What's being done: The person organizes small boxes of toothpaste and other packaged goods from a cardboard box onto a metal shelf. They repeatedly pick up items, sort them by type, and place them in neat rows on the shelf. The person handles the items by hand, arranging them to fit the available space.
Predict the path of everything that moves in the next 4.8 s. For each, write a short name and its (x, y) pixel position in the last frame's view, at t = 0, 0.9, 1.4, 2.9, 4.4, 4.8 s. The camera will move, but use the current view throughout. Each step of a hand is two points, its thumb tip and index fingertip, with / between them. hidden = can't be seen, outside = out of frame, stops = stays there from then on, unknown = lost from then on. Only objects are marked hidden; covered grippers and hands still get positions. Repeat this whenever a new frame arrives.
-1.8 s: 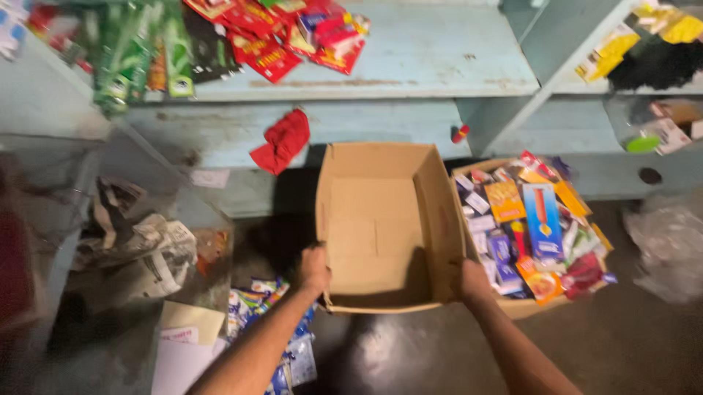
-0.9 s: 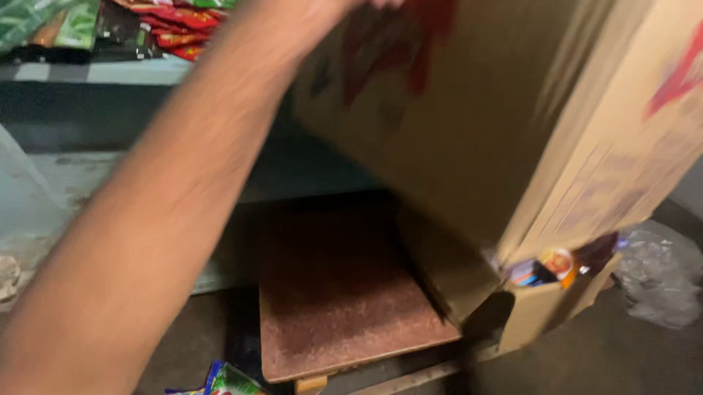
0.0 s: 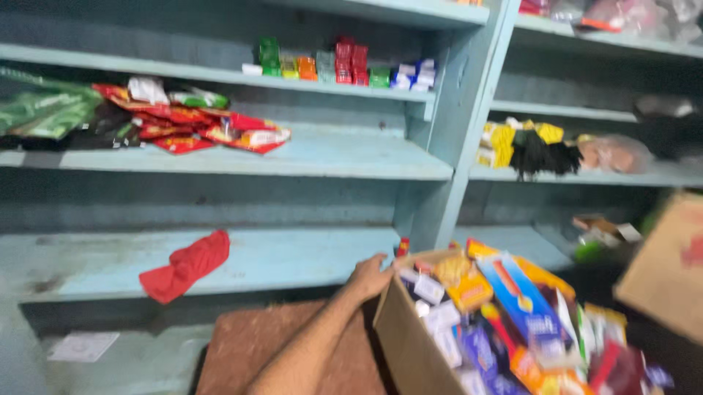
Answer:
cardboard box full of packaged goods: (511, 329) (447, 286) (406, 284) (390, 233) stops
flat blue Ujala candle box: (520, 296) (520, 296) (520, 296) (520, 296) (423, 74) (425, 71)
left hand: (398, 260)/(386, 250) (353, 226)/(352, 228) (309, 274)/(303, 278) (346, 182)/(342, 172) (359, 185)/(351, 169) (360, 185)/(353, 170)
right hand: (529, 287)/(513, 275) (556, 256)/(543, 248) (478, 226)/(458, 229) (417, 226)/(419, 190) (433, 86)/(431, 79) (436, 76)/(438, 61)

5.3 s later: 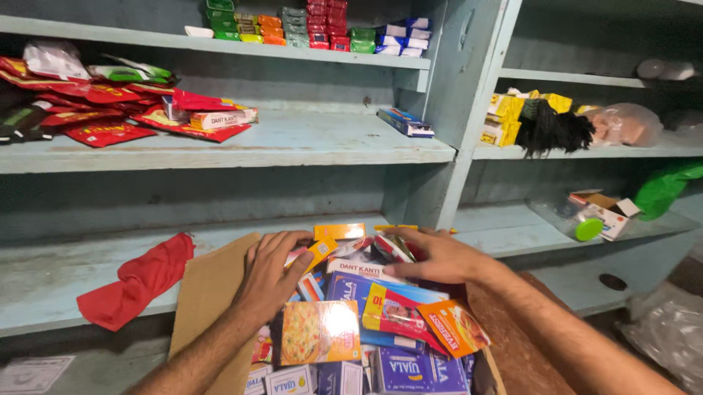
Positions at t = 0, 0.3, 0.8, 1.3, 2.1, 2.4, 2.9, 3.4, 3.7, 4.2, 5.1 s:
bunch of red, white and green sachets: (398, 250) (409, 247) (528, 278) (545, 392) stops
red Closeup toothpaste pack: (398, 314) (398, 314) (398, 314) (398, 314) (398, 314) (417, 333) (482, 289) (510, 369) stops
yellow Everest spice box: (320, 331) (320, 331) (320, 331) (320, 331) (320, 331) (330, 349) (328, 344) (329, 328) (398, 253) (521, 281) (528, 331)
pair of small yellow boxes: (327, 241) (327, 241) (327, 241) (327, 241) (327, 241) (327, 241) (327, 241) (327, 241) (327, 241) (346, 247) (339, 238)
left hand: (309, 257)/(308, 239) (308, 260)/(308, 242) (314, 263)/(313, 244) (321, 262)/(322, 242) (365, 290)/(364, 261) (372, 337)/(370, 301) (352, 353)/(361, 313) (338, 332)/(351, 299) (393, 248)/(391, 228) (332, 275)/(355, 231) (322, 261)/(331, 233)
right hand: (393, 268)/(391, 230) (419, 244)/(417, 231) (544, 261)/(535, 262) (560, 331)/(563, 339) (516, 375)/(519, 359) (456, 384)/(439, 329) (510, 296)/(503, 296) (529, 329)/(535, 329) (493, 265)/(475, 239) (532, 274)/(526, 283) (527, 267)/(528, 268)

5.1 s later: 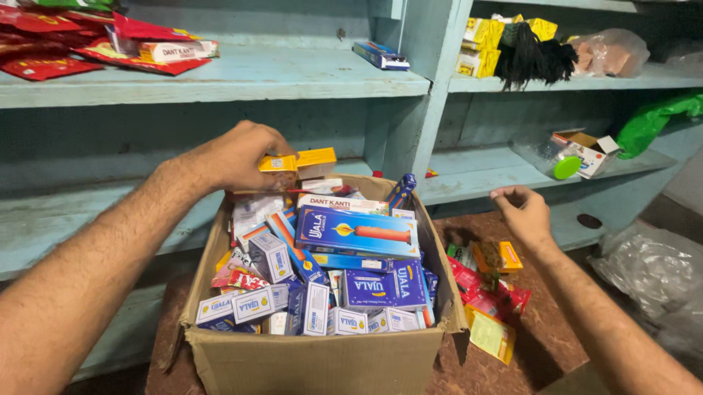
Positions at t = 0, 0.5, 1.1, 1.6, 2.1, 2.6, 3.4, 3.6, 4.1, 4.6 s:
flat blue Ujala candle box: (381, 55) (381, 55) (381, 55) (381, 55) (381, 55) (381, 55) (381, 55) (364, 56) (395, 21) (329, 29)
thick blue Ujala candle box: (358, 232) (358, 232) (367, 241) (365, 236) (365, 127) (377, 7) (357, 26) (355, 26) (366, 4) (337, 7)
pair of small yellow boxes: (298, 162) (423, 149) (550, 272) (535, 273) stops
left hand: (279, 185)/(288, 157) (413, 174)/(417, 120) (347, 249)/(356, 212) (334, 253)/(352, 209) (328, 113)/(333, 81) (295, 73)/(276, 48) (294, 75)/(278, 51) (297, 76)/(280, 49) (296, 77)/(284, 50) (302, 76)/(282, 23)
right hand: (493, 192)/(495, 194) (408, 188)/(419, 118) (540, 275)/(567, 255) (507, 216)/(516, 198) (404, 147)/(397, 120) (402, 31)/(398, 4) (363, 47)/(391, 32) (356, 53)/(390, 40) outside outside

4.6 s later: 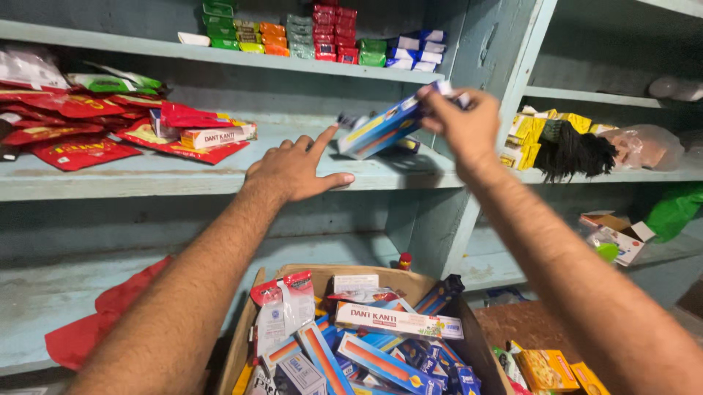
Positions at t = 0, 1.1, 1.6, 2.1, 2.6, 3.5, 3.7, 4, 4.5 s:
flat blue Ujala candle box: (379, 134) (311, 150) (294, 142) (293, 139) (296, 132) (285, 141) stops
thick blue Ujala candle box: (393, 121) (373, 139) (398, 135) (399, 133) (398, 126) (409, 143) stops
white Dant Kanti toothpaste box: (390, 320) (390, 320) (390, 320) (390, 320) (390, 320) (379, 340) (390, 313) (416, 294) (452, 345)
left hand: (351, 179)/(331, 124) (315, 156)/(293, 135) (297, 157)/(292, 130) (295, 157)/(286, 136) (288, 148)/(299, 135) (345, 290)/(343, 285) (331, 322)/(329, 298) (366, 350)/(350, 266) (363, 363)/(378, 288)
right hand: (425, 91)/(433, 97) (397, 150)/(414, 136) (400, 149)/(423, 141) (409, 147)/(404, 140) (403, 135)/(403, 113) (398, 365)/(381, 300) (416, 322)/(404, 290) (430, 291)/(437, 275) (437, 318)/(439, 304)

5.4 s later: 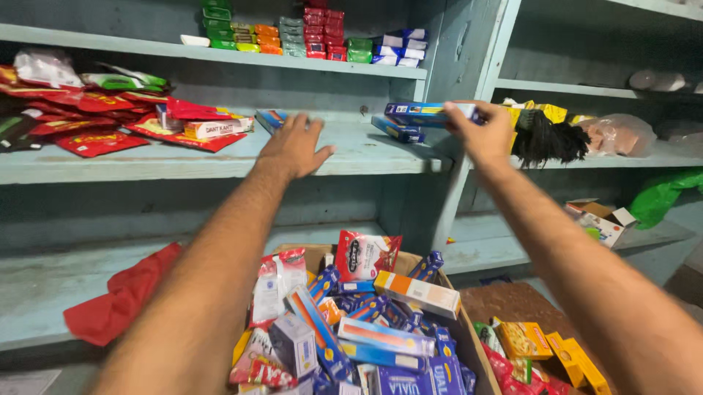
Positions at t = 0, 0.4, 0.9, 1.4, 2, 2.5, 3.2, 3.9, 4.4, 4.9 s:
blue Ujala candle box: (431, 113) (397, 113) (389, 113) (405, 129) stops
bunch of slim blue candle boxes: (384, 345) (384, 345) (384, 345) (384, 345) (384, 345) (378, 335) (382, 328) (382, 321) (375, 270) (361, 316)
slim blue candle box: hidden hidden hidden hidden hidden outside outside outside (448, 335) (387, 297)
left hand: (336, 144)/(324, 125) (336, 147)/(326, 131) (334, 145)/(322, 129) (339, 151)/(335, 119) (356, 234)/(361, 212) (321, 371)/(367, 321) (344, 351)/(371, 309) (383, 341)/(372, 306) (384, 280)/(393, 269) (399, 299)/(402, 270)
right hand: (446, 114)/(453, 112) (405, 131)/(412, 122) (403, 127)/(408, 120) (382, 196)/(375, 184) outside/(381, 347) (412, 338)/(391, 297) (449, 357)/(429, 310) (439, 380)/(433, 305) (445, 299)/(448, 260) (393, 269)/(403, 242)

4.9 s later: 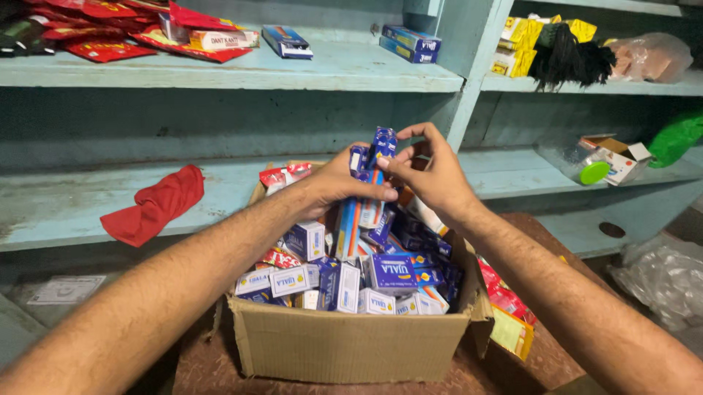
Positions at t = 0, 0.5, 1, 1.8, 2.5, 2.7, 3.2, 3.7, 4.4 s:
bunch of slim blue candle boxes: (354, 203) (341, 183) (332, 181) (341, 199) (342, 200) (341, 198) (340, 195) (331, 185) (350, 201)
slim blue candle box: (377, 176) (359, 160) (352, 149) hidden hidden hidden hidden hidden hidden
pair of slim blue candle boxes: hidden hidden (403, 213) (365, 182) (364, 177) (363, 175) (361, 168) (352, 163) (372, 180)
pair of slim blue candle boxes: hidden hidden hidden hidden hidden hidden hidden (448, 217) (414, 207)
left hand: (390, 188)/(395, 165) (371, 172)/(362, 155) (369, 152)/(358, 144) (377, 184)/(370, 148) (376, 179)/(372, 157) (374, 177)/(368, 154) (368, 169)/(367, 151) (363, 166)/(361, 147) (383, 182)/(390, 172)
right hand: (386, 162)/(398, 139) (430, 292)/(392, 243) (434, 226)/(415, 187) (394, 185)/(378, 138) (436, 261)/(398, 219) (425, 251)/(398, 224) (421, 227)/(403, 223) (474, 228)/(442, 198) (398, 212)/(401, 182)

